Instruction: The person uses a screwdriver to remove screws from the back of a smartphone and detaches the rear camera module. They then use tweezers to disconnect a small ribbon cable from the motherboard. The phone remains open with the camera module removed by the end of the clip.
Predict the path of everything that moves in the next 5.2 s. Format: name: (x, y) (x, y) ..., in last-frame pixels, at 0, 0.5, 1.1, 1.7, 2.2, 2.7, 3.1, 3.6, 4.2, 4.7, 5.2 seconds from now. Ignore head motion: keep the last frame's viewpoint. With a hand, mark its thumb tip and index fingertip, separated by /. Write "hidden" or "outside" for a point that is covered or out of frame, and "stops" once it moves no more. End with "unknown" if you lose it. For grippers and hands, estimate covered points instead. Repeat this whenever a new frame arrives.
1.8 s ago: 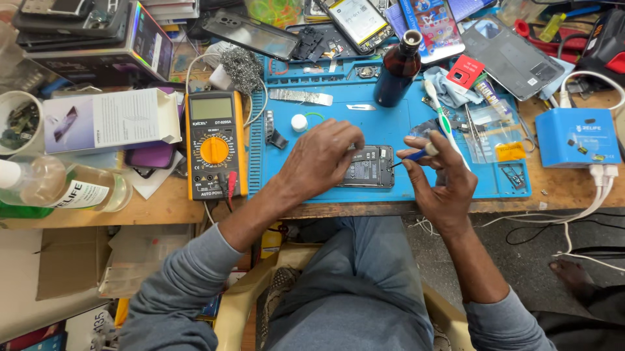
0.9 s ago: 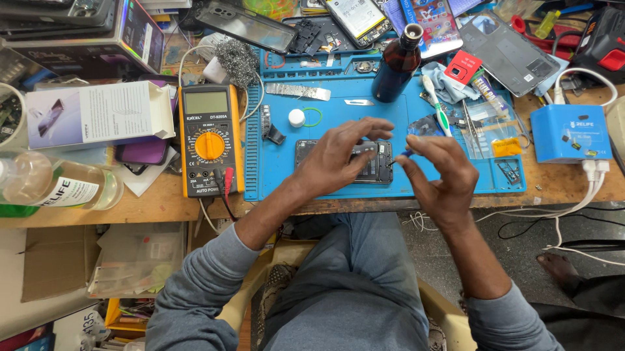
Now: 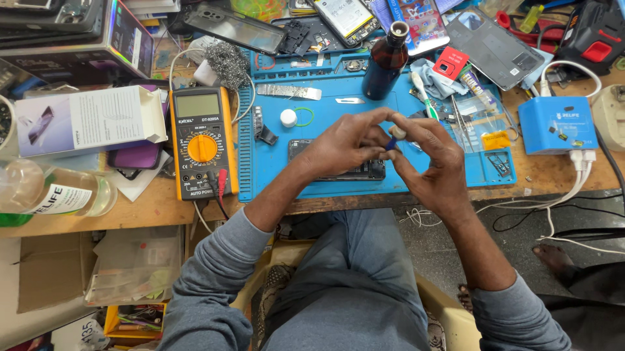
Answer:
black smartphone with back cover off: (337, 161) (337, 161) (337, 161) (337, 161) (337, 161) (309, 147) (296, 115) (294, 113) (326, 140) (336, 148) (338, 149)
blue precision screwdriver: (392, 142) (378, 157) (391, 149) (429, 140) (401, 119) (372, 134) (372, 146) (372, 146) (436, 121) (410, 143) (398, 149)
left hand: (391, 155)/(404, 117) (359, 168)/(363, 165) (363, 166)/(366, 163) (372, 160)/(368, 157) (351, 145)/(359, 130) (296, 181)/(295, 129) (290, 134)/(282, 118) (291, 129)/(290, 128) (317, 145)/(316, 131) (327, 182)/(324, 124) (325, 177)/(326, 129)
right hand: (393, 155)/(396, 119) (378, 166)/(380, 126) (385, 160)/(400, 114) (418, 150)/(460, 113) (395, 129)/(415, 85) (376, 146)/(378, 119) (386, 143)/(392, 118) (387, 144)/(392, 122) (436, 119)/(445, 97) (407, 146)/(433, 118) (394, 154)/(413, 127)

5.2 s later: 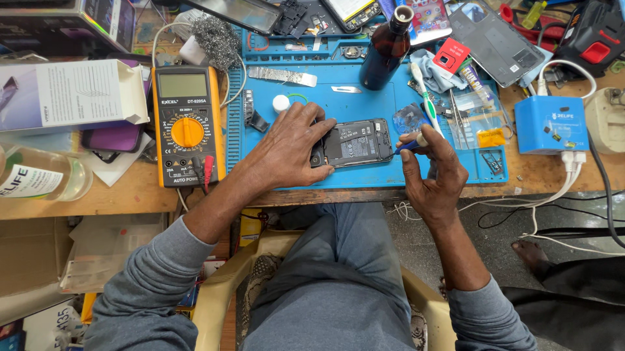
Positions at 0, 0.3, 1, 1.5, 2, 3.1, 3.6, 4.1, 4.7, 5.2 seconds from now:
blue precision screwdriver: (408, 145) (406, 146) (403, 142) (404, 143) (402, 145) (402, 145) (399, 145) (411, 144) (455, 133) (452, 131)
left hand: (328, 172)/(331, 122) (326, 171)/(330, 123) (354, 169)/(370, 116) (402, 155)/(422, 102) (398, 158)/(410, 114) (395, 154)/(406, 116) (398, 159)/(403, 120) (377, 157)/(381, 152) (383, 159)/(382, 154) (379, 156)/(378, 150)
right hand: (402, 151)/(426, 124) (399, 153)/(421, 127) (396, 149)/(401, 117) (396, 154)/(405, 117) (391, 157)/(402, 120) (391, 150)/(401, 119) (393, 157)/(403, 113) (401, 152)/(428, 106) (439, 140)/(491, 106) (437, 138)/(486, 107)

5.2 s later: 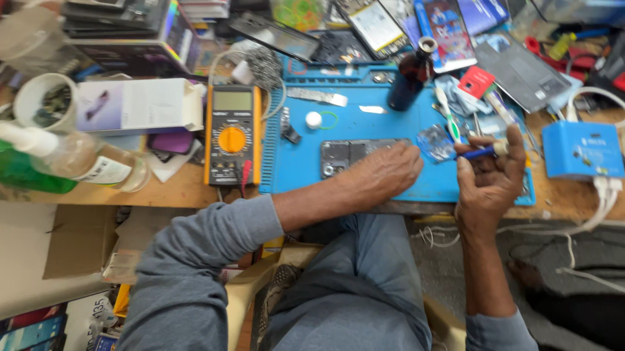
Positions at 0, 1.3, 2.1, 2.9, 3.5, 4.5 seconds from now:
blue precision screwdriver: (476, 154) (420, 160) (416, 167) (468, 157) (472, 155) (369, 167)
left hand: (402, 175)/(401, 170) (390, 184)/(398, 141) (393, 186)/(407, 167) (402, 171)/(400, 163) (345, 126)/(355, 115) (324, 188)/(324, 140)
right hand: (461, 160)/(510, 132) (412, 170)/(437, 140) (411, 181)/(423, 135) (451, 163)/(506, 128) (456, 161)/(512, 129) (363, 175)/(377, 140)

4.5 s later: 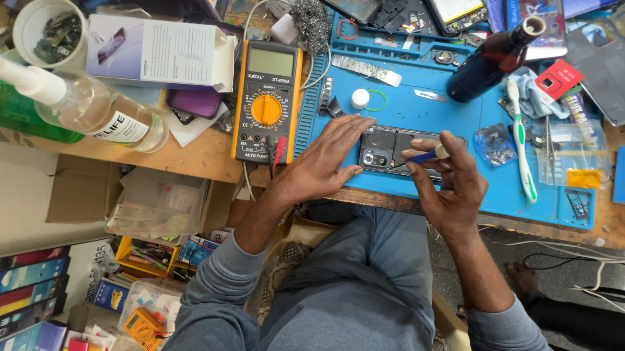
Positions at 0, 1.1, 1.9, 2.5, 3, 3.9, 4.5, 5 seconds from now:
blue precision screwdriver: (422, 158) (426, 165) (414, 168) (412, 155) (409, 155) (420, 154) (386, 148) (382, 149)
left hand: (359, 172)/(371, 119) (360, 174)/(371, 120) (362, 173)/(372, 120) (404, 165)/(409, 116) (408, 167)/(427, 109) (406, 167)/(416, 123) (377, 158)/(374, 128) (374, 158)/(375, 123)
right hand: (410, 165)/(442, 129) (416, 172)/(451, 143) (400, 174)/(425, 148) (400, 160)/(412, 117) (404, 164)/(412, 125) (408, 162)/(431, 124) (379, 155)/(387, 124) (376, 157)/(382, 124)

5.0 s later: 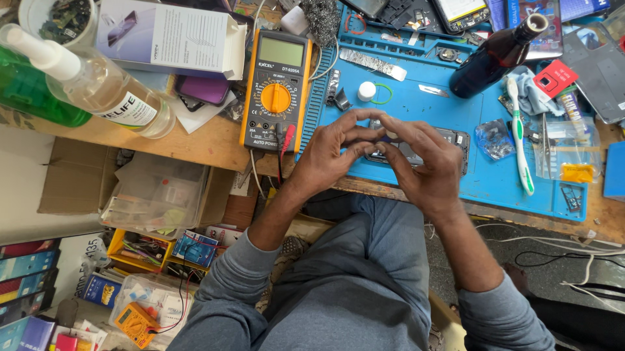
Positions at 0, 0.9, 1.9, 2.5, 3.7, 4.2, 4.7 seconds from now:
blue precision screwdriver: (384, 138) (386, 140) (384, 145) (371, 149) (408, 143) (389, 149) (396, 140)
left hand: (375, 148)/(377, 114) (386, 152)/(383, 103) (377, 151)/(375, 114) (354, 153)/(359, 125) (357, 168)/(361, 137) (356, 167)/(360, 145) (363, 158)/(360, 145)
right hand: (378, 146)/(385, 113) (380, 146)/(383, 113) (381, 153)/(384, 117) (369, 161)/(367, 125) (394, 155)/(437, 108) (379, 159)/(409, 118) (386, 153)/(418, 109)

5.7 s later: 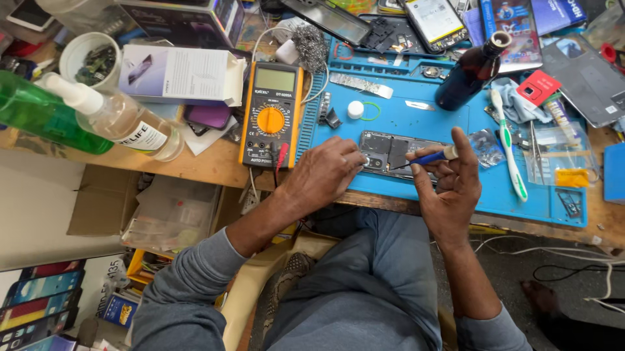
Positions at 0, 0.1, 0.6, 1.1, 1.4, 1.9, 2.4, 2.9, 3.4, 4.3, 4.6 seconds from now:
blue precision screwdriver: (426, 159) (420, 161) (413, 163) (401, 157) (404, 157) (443, 146) (456, 146) (460, 147) (463, 147) (467, 144) (432, 156)
left hand: (358, 169)/(362, 160) (364, 173)/(369, 152) (367, 177)/(374, 150) (368, 176)/(366, 147) (369, 178)/(368, 150) (375, 175)/(380, 145) (357, 163)/(384, 157) (356, 159)/(386, 159) (355, 159)/(388, 161) (377, 158)/(384, 160) (379, 157)/(389, 161)
right hand: (414, 165)/(457, 128) (410, 168)/(450, 130) (402, 172)/(434, 135) (394, 167)/(401, 129) (399, 168)/(417, 123) (430, 154)/(473, 118) (441, 149)/(491, 124) (444, 148)/(496, 126) (446, 149)/(498, 125) (449, 147)/(506, 123) (417, 162)/(459, 131)

